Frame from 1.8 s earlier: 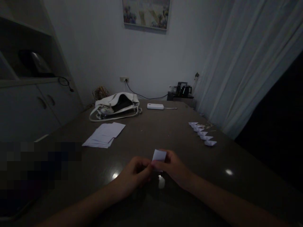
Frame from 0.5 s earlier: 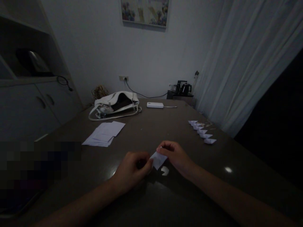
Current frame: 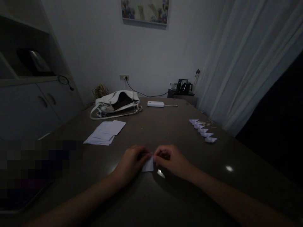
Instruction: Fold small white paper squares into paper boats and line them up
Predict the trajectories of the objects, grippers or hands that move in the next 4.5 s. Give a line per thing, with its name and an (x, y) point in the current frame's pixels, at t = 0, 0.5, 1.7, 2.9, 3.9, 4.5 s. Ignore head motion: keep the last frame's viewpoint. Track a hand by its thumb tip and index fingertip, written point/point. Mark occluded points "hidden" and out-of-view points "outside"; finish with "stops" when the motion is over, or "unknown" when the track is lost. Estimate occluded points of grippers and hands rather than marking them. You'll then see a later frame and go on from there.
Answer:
folded white paper: (149, 163) (148, 167) (148, 167) (154, 165) stops
left hand: (150, 156)/(150, 156) (152, 159)/(149, 161) (150, 159)/(150, 160) (155, 171)/(153, 171) (154, 170)/(156, 169) (154, 170)/(156, 169)
right hand: (153, 159)/(154, 161) (155, 160)/(155, 160) (155, 164)/(156, 164) (162, 162)/(161, 161) stops

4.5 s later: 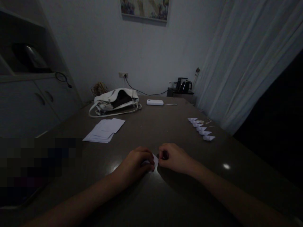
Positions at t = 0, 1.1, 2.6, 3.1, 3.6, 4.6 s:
left hand: (153, 167)/(154, 167) (146, 164)/(156, 169) (155, 168)/(160, 159) (152, 163)/(154, 152) (150, 163)/(153, 154) (151, 157)/(155, 153)
right hand: (161, 161)/(161, 159) (160, 160)/(159, 160) (158, 151)/(157, 151) (161, 151)/(154, 151) (162, 151)/(157, 154) (161, 154)/(156, 160)

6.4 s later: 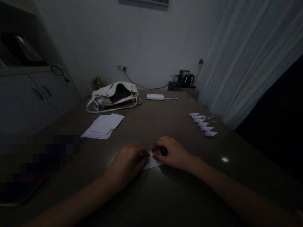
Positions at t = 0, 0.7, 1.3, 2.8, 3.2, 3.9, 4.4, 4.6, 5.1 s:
left hand: (147, 159)/(149, 157) (151, 162)/(154, 161) (150, 162)/(152, 165) (153, 162)/(155, 165) (152, 163)/(155, 165) (152, 163)/(156, 164) (153, 163)/(157, 164) (153, 163)/(156, 165) (152, 153)/(152, 153)
right hand: (155, 156)/(154, 152) (158, 152)/(156, 152) (159, 153)/(153, 154) (159, 153)/(152, 155) (159, 151)/(154, 151) (159, 154)/(153, 155) (157, 157)/(154, 156) stops

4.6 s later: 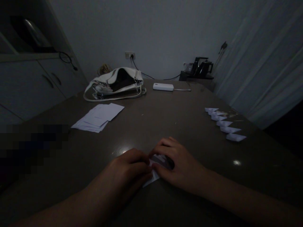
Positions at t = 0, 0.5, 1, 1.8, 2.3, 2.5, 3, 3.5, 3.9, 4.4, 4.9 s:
folded white paper: (155, 171) (153, 171) (153, 170) (155, 168) (159, 173) (160, 173) (155, 178) (155, 177) (155, 177) (156, 176) (160, 176)
left hand: (149, 173)/(154, 175) (151, 157)/(150, 157) (147, 166)/(145, 170) (149, 169)/(152, 169) (151, 177)/(156, 174) (151, 179)/(159, 173) (149, 177)/(153, 176) (151, 175)/(156, 176) (147, 173)/(157, 177) (148, 175)/(163, 176) (149, 176)/(160, 179)
right hand: (156, 164)/(150, 160) (156, 164)/(154, 155) (156, 165)/(153, 153) (161, 154)/(163, 149) (160, 158)/(162, 152) (162, 157)/(161, 149) (165, 173)/(154, 167) (164, 171)/(158, 168) (164, 171)/(158, 168) (163, 169)/(158, 166) (156, 161)/(159, 159)

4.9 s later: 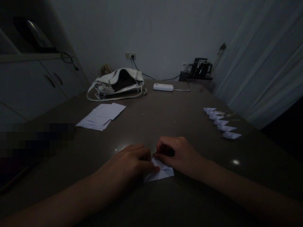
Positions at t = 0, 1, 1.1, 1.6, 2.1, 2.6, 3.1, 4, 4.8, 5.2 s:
left hand: (150, 169)/(160, 172) (151, 169)/(160, 172) (150, 169)/(160, 173) (150, 169)/(160, 172) (151, 169)/(161, 171) (148, 170)/(158, 172) (155, 189)/(159, 171) (152, 170)/(154, 169) (152, 166)/(154, 169) (134, 167)/(146, 176)
right hand: (157, 157)/(159, 154) (159, 157)/(161, 159) (160, 157)/(162, 160) (169, 163)/(167, 166) (161, 155)/(160, 155) (170, 162)/(171, 164) (167, 187)/(163, 170) (165, 169)/(163, 167) (168, 165)/(159, 168) (183, 164)/(170, 171)

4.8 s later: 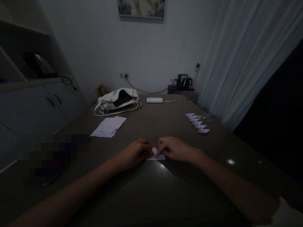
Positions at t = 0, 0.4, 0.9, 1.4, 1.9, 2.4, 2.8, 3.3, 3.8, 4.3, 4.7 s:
folded white paper: (155, 154) (154, 155) (155, 155) (156, 154) (153, 145) (153, 147) (154, 146) (153, 146) (153, 149) (151, 153) (156, 147)
left hand: (151, 154)/(153, 156) (139, 156)/(148, 160) (139, 155)/(145, 159) (151, 153)/(149, 152) (149, 146)/(153, 140) (154, 154)/(157, 139) (152, 150)/(156, 144) (152, 148)/(156, 153) (153, 147)/(156, 157) (154, 150)/(157, 162) (153, 148)/(157, 162)
right hand: (161, 152)/(156, 156) (170, 150)/(163, 156) (172, 150)/(165, 156) (166, 144)/(162, 146) (155, 144)/(153, 137) (154, 144)/(151, 133) (153, 147)/(150, 140) (154, 144)/(152, 145) (154, 143)/(153, 146) (153, 145)/(153, 150) (158, 138)/(158, 142)

